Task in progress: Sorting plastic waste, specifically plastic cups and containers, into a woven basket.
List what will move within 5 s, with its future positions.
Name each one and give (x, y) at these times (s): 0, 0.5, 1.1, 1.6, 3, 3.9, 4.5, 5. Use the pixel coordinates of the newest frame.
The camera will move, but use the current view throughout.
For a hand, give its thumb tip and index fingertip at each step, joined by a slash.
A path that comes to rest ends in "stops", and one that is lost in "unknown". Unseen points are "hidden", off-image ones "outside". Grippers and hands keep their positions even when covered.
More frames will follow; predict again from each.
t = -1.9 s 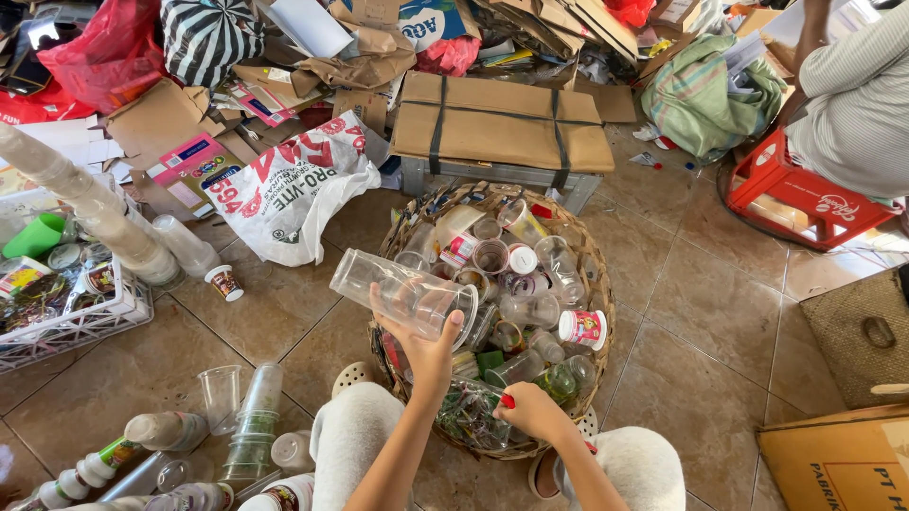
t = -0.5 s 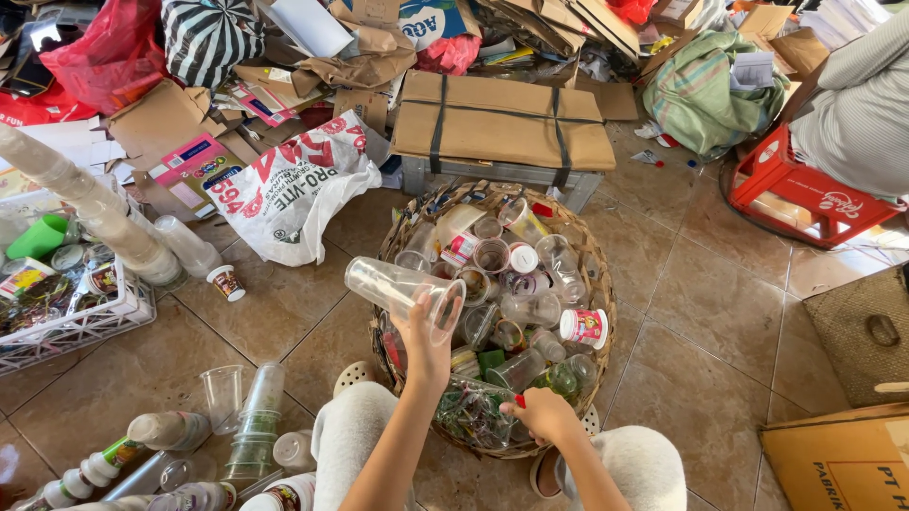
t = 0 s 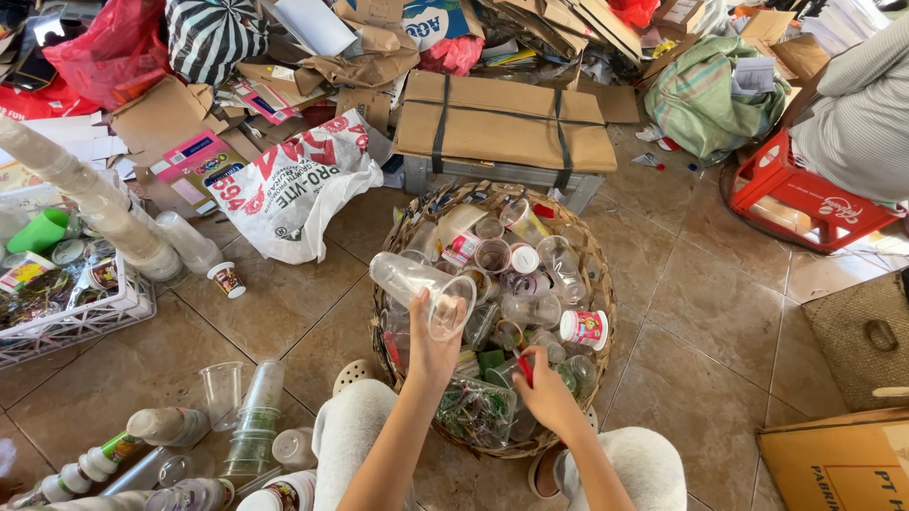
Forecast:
tall clear plastic cup: (422, 292) (455, 289) (463, 296) (476, 298) stops
red utility knife: (525, 370) (537, 356) (529, 368) (536, 372) (538, 366) (542, 365) (541, 365) (551, 365)
left hand: (424, 297)/(437, 286) (437, 298)/(452, 288) (434, 298)/(464, 289) (447, 298)/(486, 297) (452, 294)/(486, 308) (459, 292)/(457, 297) (455, 289)/(460, 301) (459, 290)/(467, 296)
right hand: (520, 377)/(527, 356) (530, 353)/(531, 321) (518, 362)/(511, 334) (530, 373)/(521, 330) (520, 363)/(502, 336) (523, 359)/(499, 337) (522, 361)/(498, 336) (536, 357)/(540, 318)

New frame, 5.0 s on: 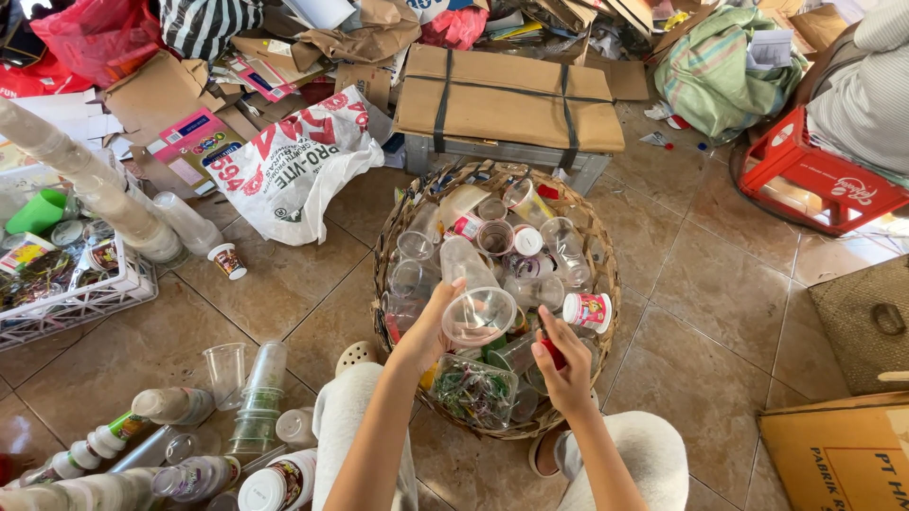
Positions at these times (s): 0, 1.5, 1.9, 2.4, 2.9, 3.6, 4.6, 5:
tall clear plastic cup: (473, 291) (492, 283) (492, 285) (466, 279) (452, 278) (457, 291) (428, 290) (432, 290)
red utility knife: (551, 352) (560, 346) (559, 350) (540, 360) (533, 363) (546, 349) (526, 381) (523, 385)
left hand: (458, 276)/(466, 282) (498, 301)/(468, 277) (492, 298)/(489, 279) (447, 280)/(475, 272) (445, 282)/(470, 271) (464, 278)/(479, 293) (447, 288)/(427, 286) (449, 288)/(434, 287)
right hand: (537, 344)/(541, 305) (542, 334)/(567, 295) (538, 336)/(566, 294) (520, 340)/(514, 307) (504, 347)/(488, 322) (523, 335)/(502, 318) (503, 378)/(488, 359) (498, 388)/(491, 373)

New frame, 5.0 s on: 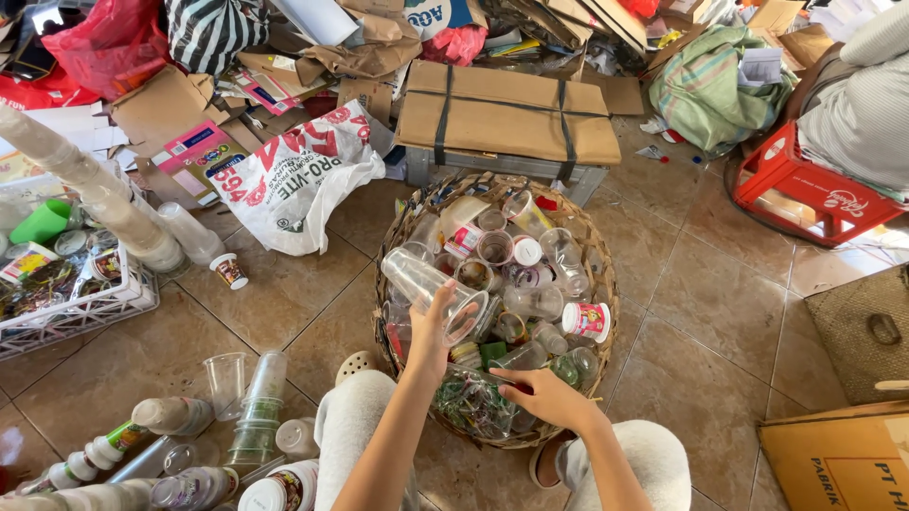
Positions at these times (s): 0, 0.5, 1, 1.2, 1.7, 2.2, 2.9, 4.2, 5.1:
tall clear plastic cup: (433, 292) (434, 292) (437, 292) (437, 291) (441, 291) (444, 290) (447, 292) (479, 318) (488, 313)
red utility knife: (523, 386) (523, 388) (523, 387) (523, 388) (524, 389) (524, 391) (523, 393) (528, 359) (534, 367)
left hand: (450, 289)/(435, 290) (450, 288)/(435, 289) (451, 289)/(436, 288) (452, 290)/(438, 288) (454, 290)/(442, 287) (455, 291)/(442, 287) (461, 292)/(445, 290) (475, 299)/(495, 314) (489, 313)/(503, 312)
right hand: (498, 388)/(491, 374) (496, 397)/(510, 392) (494, 396)/(512, 398) (496, 398)/(508, 392) (499, 401)/(510, 387) (500, 412)/(507, 386) (505, 412)/(507, 396) (506, 354)/(530, 308) (505, 350)/(502, 326)

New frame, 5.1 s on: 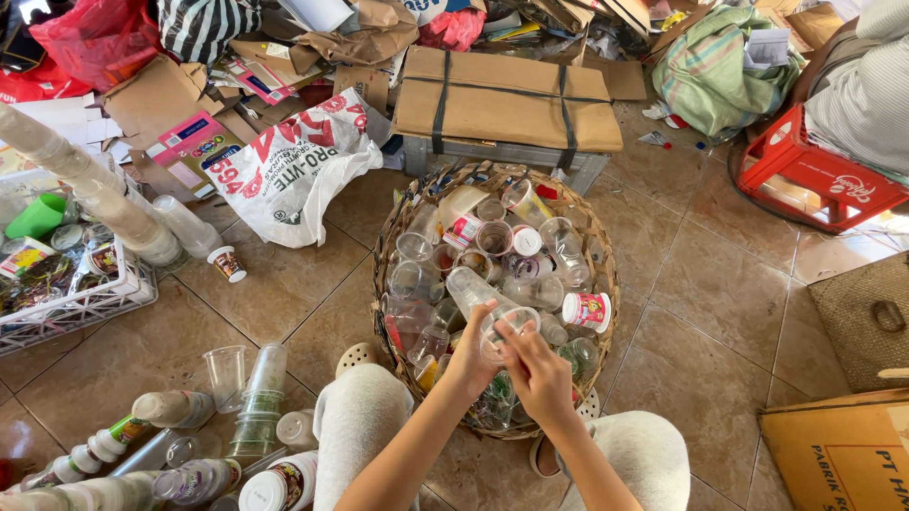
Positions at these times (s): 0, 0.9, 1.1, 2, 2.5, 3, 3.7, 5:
tall clear plastic cup: (489, 308) (446, 291) (445, 290) (464, 300) (457, 295) (455, 296) (448, 295) (444, 295)
left hand: (490, 308)/(504, 307) (487, 320)/(439, 264) (476, 310)/(438, 268) (492, 317)/(465, 287) (493, 316)/(456, 285) (489, 315)/(452, 284) (494, 319)/(444, 275) (490, 317)/(437, 276)
right hand: (506, 346)/(503, 322) (517, 366)/(510, 345) (511, 367)/(503, 347) (514, 348)/(512, 324) (514, 351)/(508, 328) (514, 348)/(509, 323) (516, 349)/(512, 324) (509, 354)/(507, 332)

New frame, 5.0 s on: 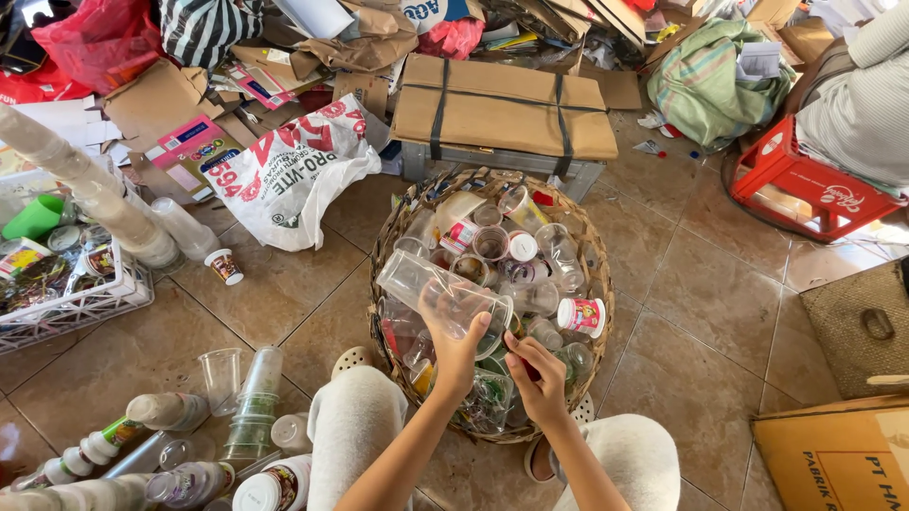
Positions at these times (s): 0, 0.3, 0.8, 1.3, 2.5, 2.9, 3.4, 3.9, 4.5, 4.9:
tall clear plastic cup: (442, 297) (446, 300) (481, 300) (487, 302) (480, 304) (477, 305) (473, 307) (472, 300) (476, 309) (475, 311)
red utility knife: (531, 369) (535, 368) (521, 377) (515, 370) (515, 368) (514, 371) (530, 359) (529, 368) (504, 372) (508, 364)
left hand: (487, 319)/(435, 279) (484, 323)/(443, 282) (469, 312)/(494, 299) (491, 317)/(506, 312) (489, 318)/(496, 309) (489, 320)/(495, 311) (495, 324)/(494, 306) (492, 322)/(481, 292) (470, 306)/(499, 311) (485, 313)/(498, 324)
right hand: (506, 357)/(504, 334) (512, 356)/(511, 333) (497, 363)/(494, 344) (494, 361)/(487, 345) (492, 356)/(491, 334) (491, 358)/(489, 338) (513, 343)/(514, 321) (509, 353)/(508, 334) (483, 358)/(477, 335) (487, 350)/(486, 323)

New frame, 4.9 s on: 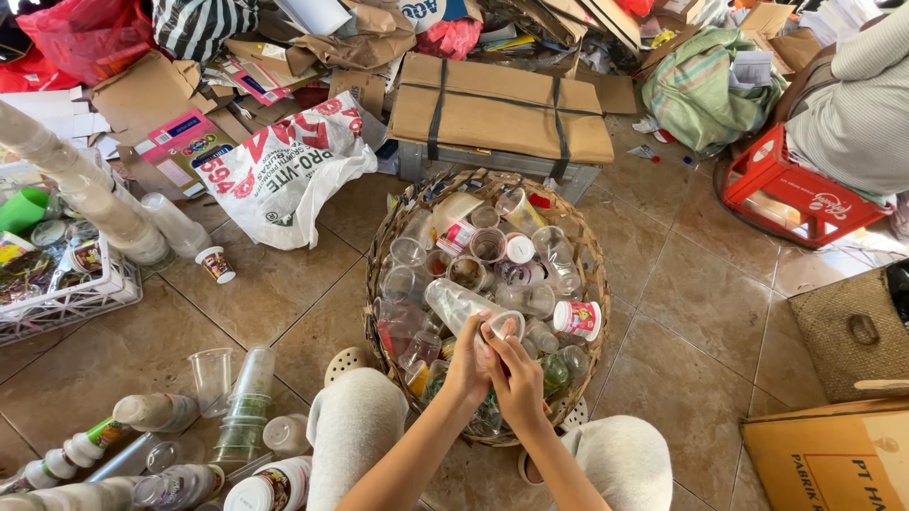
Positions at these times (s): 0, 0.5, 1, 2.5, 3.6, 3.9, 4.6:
tall clear plastic cup: (472, 312) (472, 312) (469, 308) (460, 308) (459, 312) (464, 316) (403, 282)
red utility knife: (504, 366) (508, 369) (506, 367) (501, 362) (509, 357) (512, 363) (542, 376)
left hand: (482, 315)/(494, 325) (486, 318)/(495, 320) (486, 318)/(492, 314) (481, 313)/(469, 313) (490, 325)/(476, 315) (497, 334)/(471, 306) (449, 306)/(397, 262)
right hand: (483, 352)/(483, 325) (489, 353)/(489, 329) (486, 355)/(485, 331) (487, 343)/(481, 321) (516, 336)/(512, 314) (523, 338)/(516, 320) (555, 332)/(543, 370)

